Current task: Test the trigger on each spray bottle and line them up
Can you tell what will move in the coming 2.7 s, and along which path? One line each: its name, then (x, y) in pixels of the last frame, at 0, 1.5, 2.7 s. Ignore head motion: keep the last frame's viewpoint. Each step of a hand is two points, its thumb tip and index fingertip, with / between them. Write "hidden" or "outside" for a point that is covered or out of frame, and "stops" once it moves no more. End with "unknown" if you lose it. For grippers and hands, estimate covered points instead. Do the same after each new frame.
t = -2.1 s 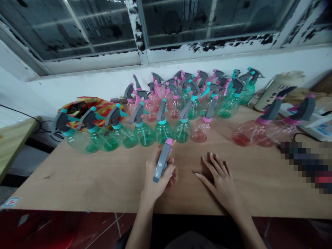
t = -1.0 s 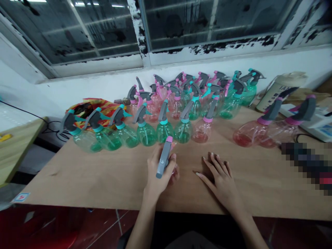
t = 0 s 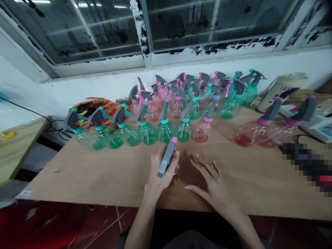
pink spray bottle with grey trigger: (170, 165) (239, 120) (239, 120)
left hand: (177, 152)/(176, 154) (172, 166)/(160, 153) (174, 157)/(166, 149)
right hand: (188, 185)/(191, 161) (229, 134)/(235, 127) (261, 124)/(267, 122)

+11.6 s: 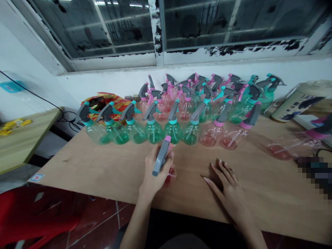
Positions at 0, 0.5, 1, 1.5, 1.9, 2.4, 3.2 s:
pink spray bottle with grey trigger: (165, 165) (168, 164) (200, 169) (231, 173) (265, 150) (260, 134) (258, 133)
pink spray bottle with grey trigger: (295, 142) (295, 142) (295, 142) (295, 142) (295, 142) (295, 142) (287, 138)
left hand: (170, 153)/(171, 148) (177, 152)/(175, 150) unknown
right hand: (208, 182)/(212, 166) (206, 182)/(210, 165) (178, 197)/(185, 167) (232, 189)/(237, 176) (271, 156)/(277, 142) (262, 136)/(270, 128) (301, 134)/(307, 128)

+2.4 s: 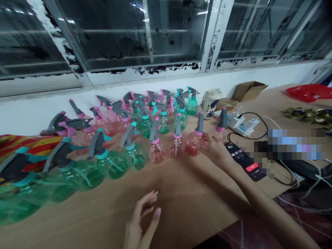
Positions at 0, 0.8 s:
right hand: (195, 144)/(199, 134) (215, 134)/(219, 128)

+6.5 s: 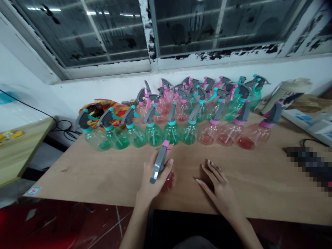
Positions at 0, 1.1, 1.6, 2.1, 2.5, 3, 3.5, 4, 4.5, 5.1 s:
pink spray bottle with grey trigger: hidden hidden (165, 170) (167, 171) (191, 175) (236, 173) (280, 146) (275, 136) (276, 140) (276, 140)
right hand: (200, 182)/(202, 166) (199, 181)/(202, 165) (200, 182)/(202, 166) (196, 187)/(197, 167) (193, 206)/(194, 173) (254, 187)/(254, 165) (296, 150)/(296, 140) (291, 137)/(291, 128) (293, 156)/(313, 141) (194, 186)/(194, 163)

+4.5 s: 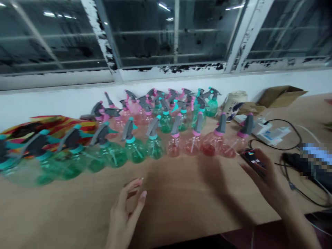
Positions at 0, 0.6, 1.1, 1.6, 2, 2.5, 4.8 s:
green spray bottle with grey trigger: (22, 169) (22, 169) (20, 180) outside (100, 221) (121, 217) hidden
left hand: (143, 194)/(139, 183) (7, 209)/outside (31, 181)/(14, 174) (9, 234)/outside (112, 232)/(95, 210) (138, 233)/(109, 187) unknown
right hand: (241, 165)/(253, 148) (154, 219)/(155, 189) (140, 237)/(138, 214) (145, 234)/(144, 211) (154, 227)/(156, 205) (166, 222)/(166, 200) (156, 221)/(157, 192)

